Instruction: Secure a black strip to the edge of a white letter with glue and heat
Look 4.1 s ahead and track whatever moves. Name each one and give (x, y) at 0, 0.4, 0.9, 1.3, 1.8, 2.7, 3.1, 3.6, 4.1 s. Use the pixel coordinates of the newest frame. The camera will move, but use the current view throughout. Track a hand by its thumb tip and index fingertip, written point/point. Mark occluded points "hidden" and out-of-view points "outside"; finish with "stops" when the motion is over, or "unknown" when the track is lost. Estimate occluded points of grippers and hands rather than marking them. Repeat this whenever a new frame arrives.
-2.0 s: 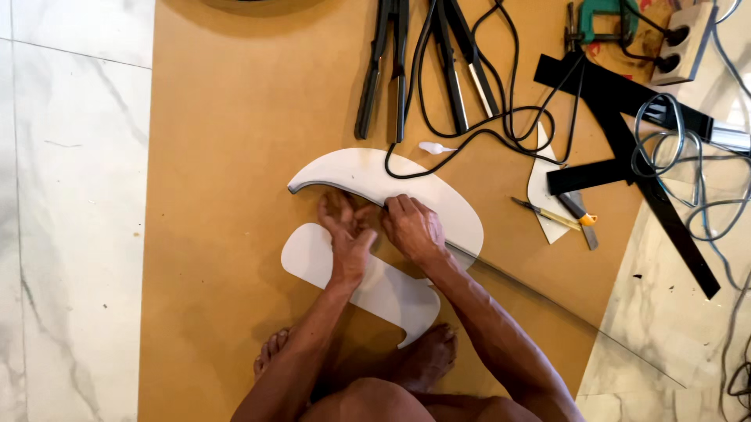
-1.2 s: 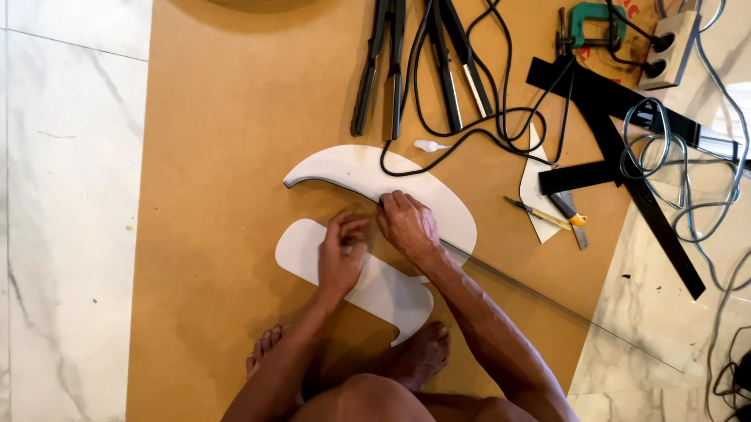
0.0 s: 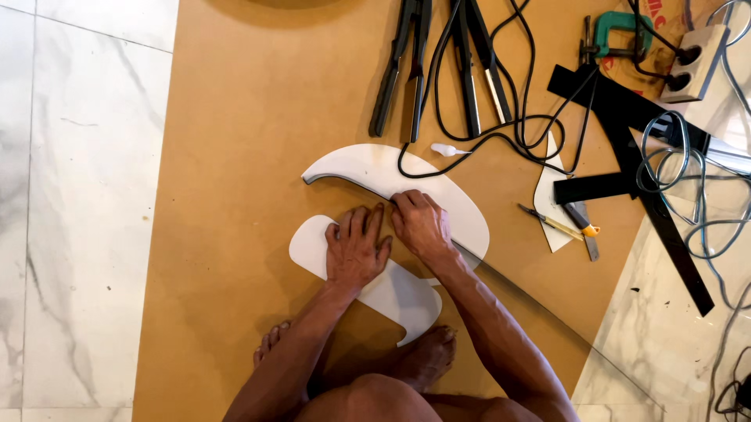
long black strip: (483, 263) (483, 263) (488, 262) (490, 264) (487, 266) (495, 267) (498, 270) stops
left hand: (391, 237)/(381, 209) (391, 238)/(381, 208) (389, 239)/(391, 205) (393, 236)/(398, 203) (392, 233)/(398, 202) (394, 233)/(400, 202) (393, 232)/(401, 201) (396, 233)/(403, 203) (397, 238)/(397, 205)
right hand: (399, 211)/(395, 201) (398, 208)/(399, 204) (400, 212)/(404, 211) (401, 214)/(404, 212) (401, 215)/(407, 215) (413, 223)/(419, 218) stops

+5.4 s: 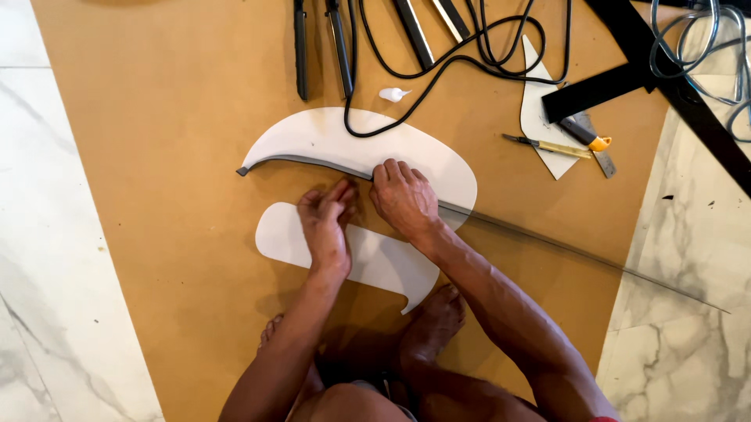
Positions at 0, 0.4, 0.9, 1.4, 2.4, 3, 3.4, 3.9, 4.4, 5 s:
small white glue bottle: (392, 94) (392, 94) (367, 143) (334, 205) (336, 220) (318, 166) (333, 129) (347, 134) (352, 140) (352, 141)
left hand: (345, 206)/(317, 192) (375, 131)/(370, 101) (403, 115)/(403, 99) (347, 209)/(340, 193) (339, 219)/(339, 208) (295, 156)/(313, 147) (327, 114)/(337, 118) (344, 124)/(345, 124) (348, 132)/(354, 125) (347, 137)/(353, 130)

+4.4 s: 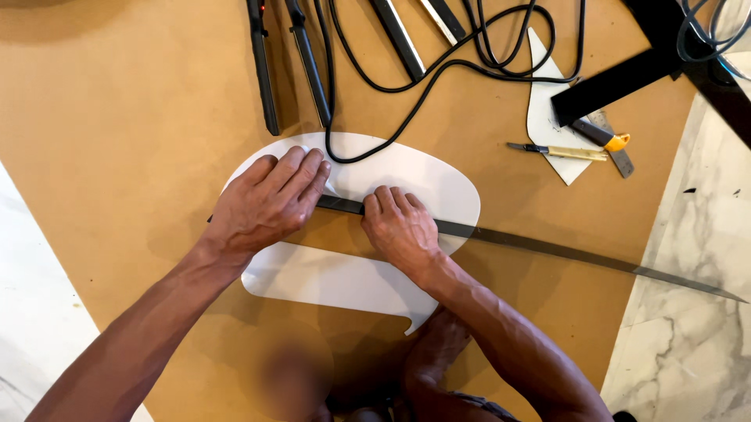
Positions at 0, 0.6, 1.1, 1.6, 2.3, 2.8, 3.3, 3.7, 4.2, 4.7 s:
small white glue bottle: (322, 183) (323, 183) (311, 180) (161, 162) (185, 165) stops
left hand: (316, 174)/(324, 161) (317, 176)/(325, 165) (295, 174)/(304, 165) (176, 162)/(161, 147) (206, 165)/(189, 150) (287, 250)/(294, 262) (343, 204)/(346, 239) (344, 198)/(347, 233) (343, 201)/(349, 233) (339, 203)/(345, 236)

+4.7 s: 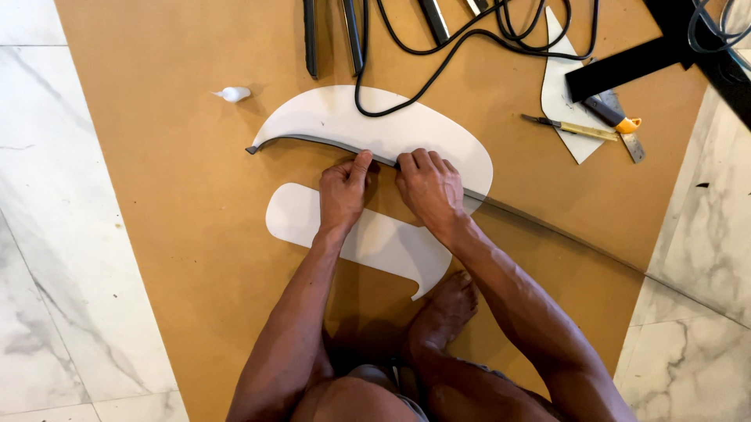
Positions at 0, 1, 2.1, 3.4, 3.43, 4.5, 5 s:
long black strip: (489, 202) (487, 200) (491, 202) (494, 206) (494, 206) (504, 208) (506, 212)
right hand: (401, 173)/(405, 167) (401, 174)/(409, 170) (403, 171)/(411, 170) (446, 192)/(454, 188) (450, 193)/(457, 189) (501, 217)/(505, 204) (479, 206)/(486, 202)

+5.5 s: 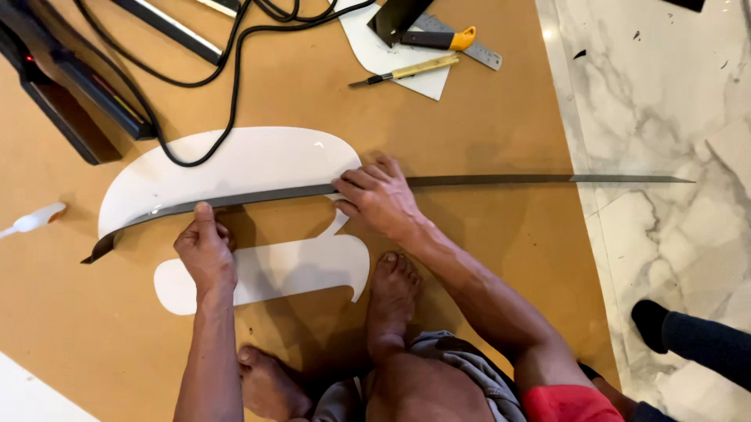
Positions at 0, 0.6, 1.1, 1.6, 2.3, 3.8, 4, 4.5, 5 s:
long black strip: (378, 184) (368, 186) (351, 191) (344, 189) (344, 190) (259, 191) (258, 190) (234, 205) (234, 204)
large white cut-out letter: (232, 165) (232, 165) (232, 165) (232, 165) (223, 164) (182, 198) (177, 192) stops
left hand: (200, 206)/(226, 235) (196, 202)/(220, 230) (200, 203)/(219, 235) (198, 200)/(222, 229) (258, 268)/(218, 241) (262, 279)/(214, 261) (220, 299)/(201, 283) (98, 298)/(84, 305) (90, 304)/(83, 307)
right hand: (342, 203)/(341, 185) (406, 186)/(410, 179) (248, 211)/(239, 191) (253, 198)/(258, 193) (256, 201)/(258, 195) (205, 214)/(202, 209) stops

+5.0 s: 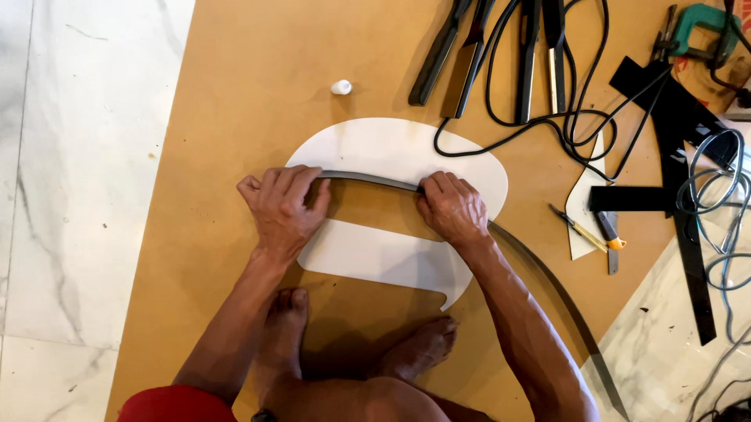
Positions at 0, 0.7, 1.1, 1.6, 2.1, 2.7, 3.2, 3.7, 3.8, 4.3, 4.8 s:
left hand: (326, 178)/(322, 176) (331, 180)/(326, 181) (344, 178)/(321, 145) (313, 181)/(291, 150) (318, 178)/(306, 158) (344, 178)/(343, 179) (341, 178)/(338, 175) (324, 178)/(321, 178) (320, 178)/(319, 181) (307, 184)/(306, 163) (312, 185)/(313, 182)

